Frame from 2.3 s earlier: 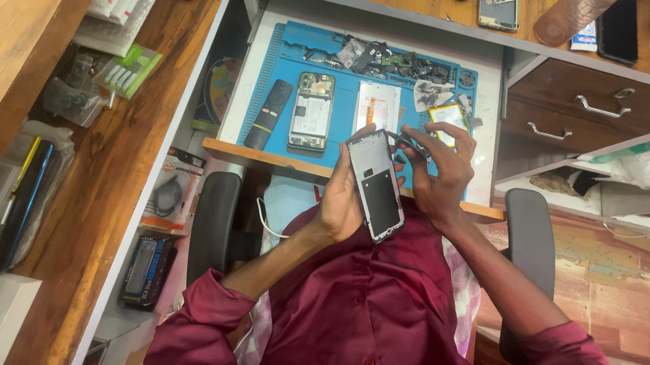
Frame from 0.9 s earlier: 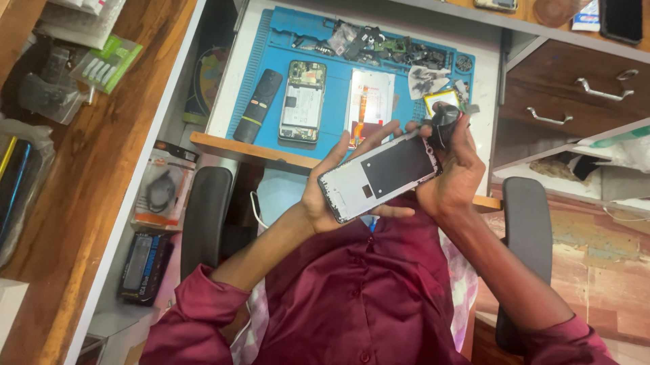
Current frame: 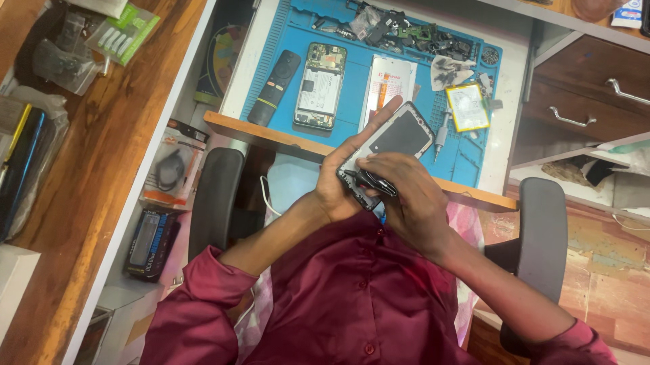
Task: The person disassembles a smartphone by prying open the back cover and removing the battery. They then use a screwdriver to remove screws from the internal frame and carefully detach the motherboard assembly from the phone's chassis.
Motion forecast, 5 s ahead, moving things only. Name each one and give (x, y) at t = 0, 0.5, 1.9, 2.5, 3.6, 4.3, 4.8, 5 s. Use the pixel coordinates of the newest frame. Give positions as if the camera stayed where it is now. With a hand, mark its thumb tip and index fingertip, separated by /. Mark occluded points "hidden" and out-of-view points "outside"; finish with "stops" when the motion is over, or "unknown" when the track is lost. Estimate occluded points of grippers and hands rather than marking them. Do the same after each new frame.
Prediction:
black glue tube: (377, 182) (378, 181) (387, 176) (386, 175) (391, 170) (393, 168) (396, 167) (390, 168)
right hand: (376, 183)/(366, 162) (379, 184)/(368, 163) (382, 177)/(377, 156) (382, 178)/(376, 158) (397, 175)/(380, 151) (406, 178)/(382, 149) (400, 170)/(384, 146) (400, 176)/(381, 151)

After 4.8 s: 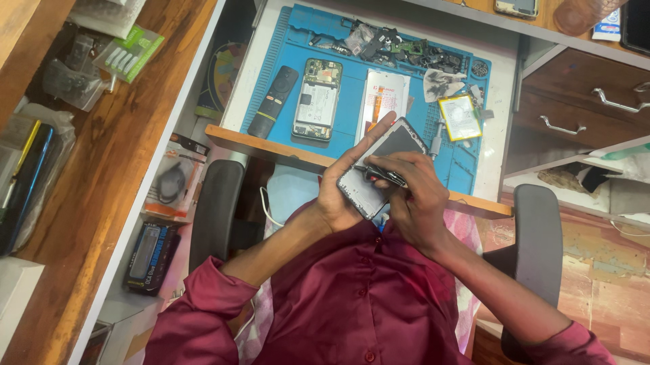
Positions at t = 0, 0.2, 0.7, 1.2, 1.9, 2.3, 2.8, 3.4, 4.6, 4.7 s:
black glue tube: (387, 176) (382, 178) (388, 173) (389, 172) (389, 169) (390, 168) (392, 165) (390, 166) (395, 160) (397, 159)
right hand: (391, 179)/(375, 157) (391, 185)/(372, 162) (399, 182)/(376, 156) (396, 179)/(378, 155) (382, 171)/(379, 152) (382, 170)/(380, 152) (386, 166)/(383, 149) (383, 169)/(381, 150) (390, 162)/(387, 145) (392, 162)/(389, 144)

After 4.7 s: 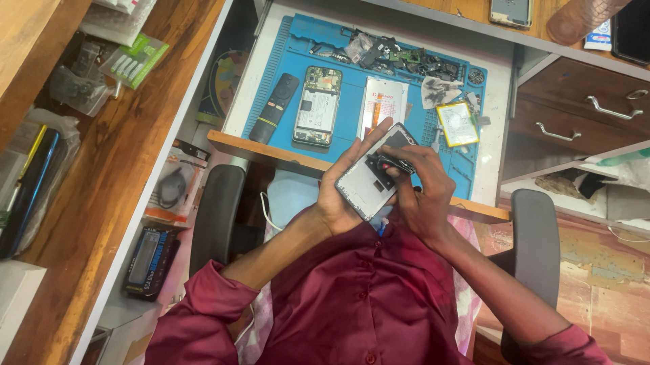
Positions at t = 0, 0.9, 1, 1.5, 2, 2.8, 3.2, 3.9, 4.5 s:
black glue tube: (395, 163) (397, 162) (399, 160) (400, 160) (395, 163) (402, 157) stops
right hand: (390, 166)/(387, 148) (392, 165)/(390, 148) (393, 164)/(390, 146) (393, 163)/(391, 145) (389, 167)/(387, 149) (398, 160)/(395, 142) stops

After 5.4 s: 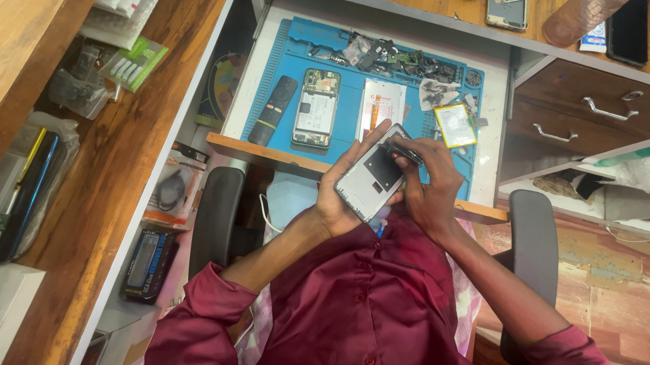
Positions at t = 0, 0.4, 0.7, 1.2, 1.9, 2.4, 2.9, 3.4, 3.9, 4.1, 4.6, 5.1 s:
black glue tube: (406, 153) (406, 153) (407, 153) (408, 152) (410, 149) (410, 150) (438, 132) (436, 142) (426, 151) (416, 154) (411, 157) (411, 157)
left hand: (353, 139)/(387, 122) (352, 139)/(387, 121) (353, 141)/(387, 122) (353, 141)/(387, 122) (353, 141)/(387, 123) (353, 140)/(388, 121) (347, 138)/(393, 124) (323, 131)/(388, 116) (344, 137)/(388, 118) (352, 141)/(389, 121) stops
right hand: (401, 156)/(400, 138) (400, 156)/(399, 138) (402, 156)/(401, 138) (403, 155)/(402, 138) (404, 153)/(404, 135) (403, 154)/(403, 136) (433, 130)/(430, 120) (430, 141)/(425, 128) (416, 151)/(419, 133) (412, 156)/(410, 137) (412, 161)/(404, 141) (407, 160)/(404, 142)

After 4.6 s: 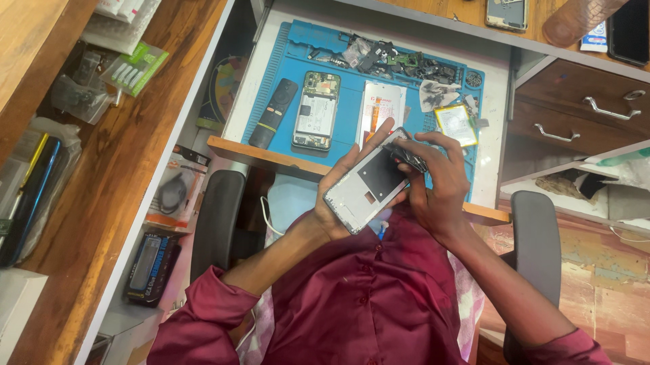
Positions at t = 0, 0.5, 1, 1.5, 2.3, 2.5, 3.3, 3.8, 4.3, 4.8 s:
black glue tube: (409, 158) (409, 158) (413, 155) (418, 151) (416, 152) (413, 156) (417, 155) stops
right hand: (411, 162)/(402, 142) (406, 161)/(403, 143) (408, 157)/(406, 139) (411, 153)/(412, 135) (409, 154)/(410, 136) (408, 158)/(408, 139) (407, 155)/(410, 137) (414, 152)/(415, 134) stops

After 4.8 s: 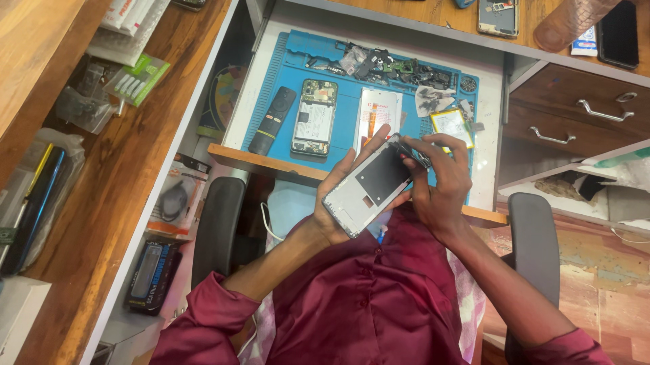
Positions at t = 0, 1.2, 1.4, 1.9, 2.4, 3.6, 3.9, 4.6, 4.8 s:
black glue tube: (414, 155) (421, 153) (422, 153) (441, 149) (440, 155) (434, 160) (434, 161) (428, 164) (428, 164)
left hand: (348, 148)/(385, 129) (350, 147)/(390, 130) (350, 148)/(389, 130) (346, 145)/(400, 133) stops
right hand: (410, 156)/(409, 139) (414, 154)/(415, 137) (414, 154)/(414, 137) (431, 151)/(433, 134) (432, 154)/(432, 135) (435, 161)/(427, 138) (437, 162)/(428, 139) (435, 165)/(423, 139) (436, 165)/(423, 140)

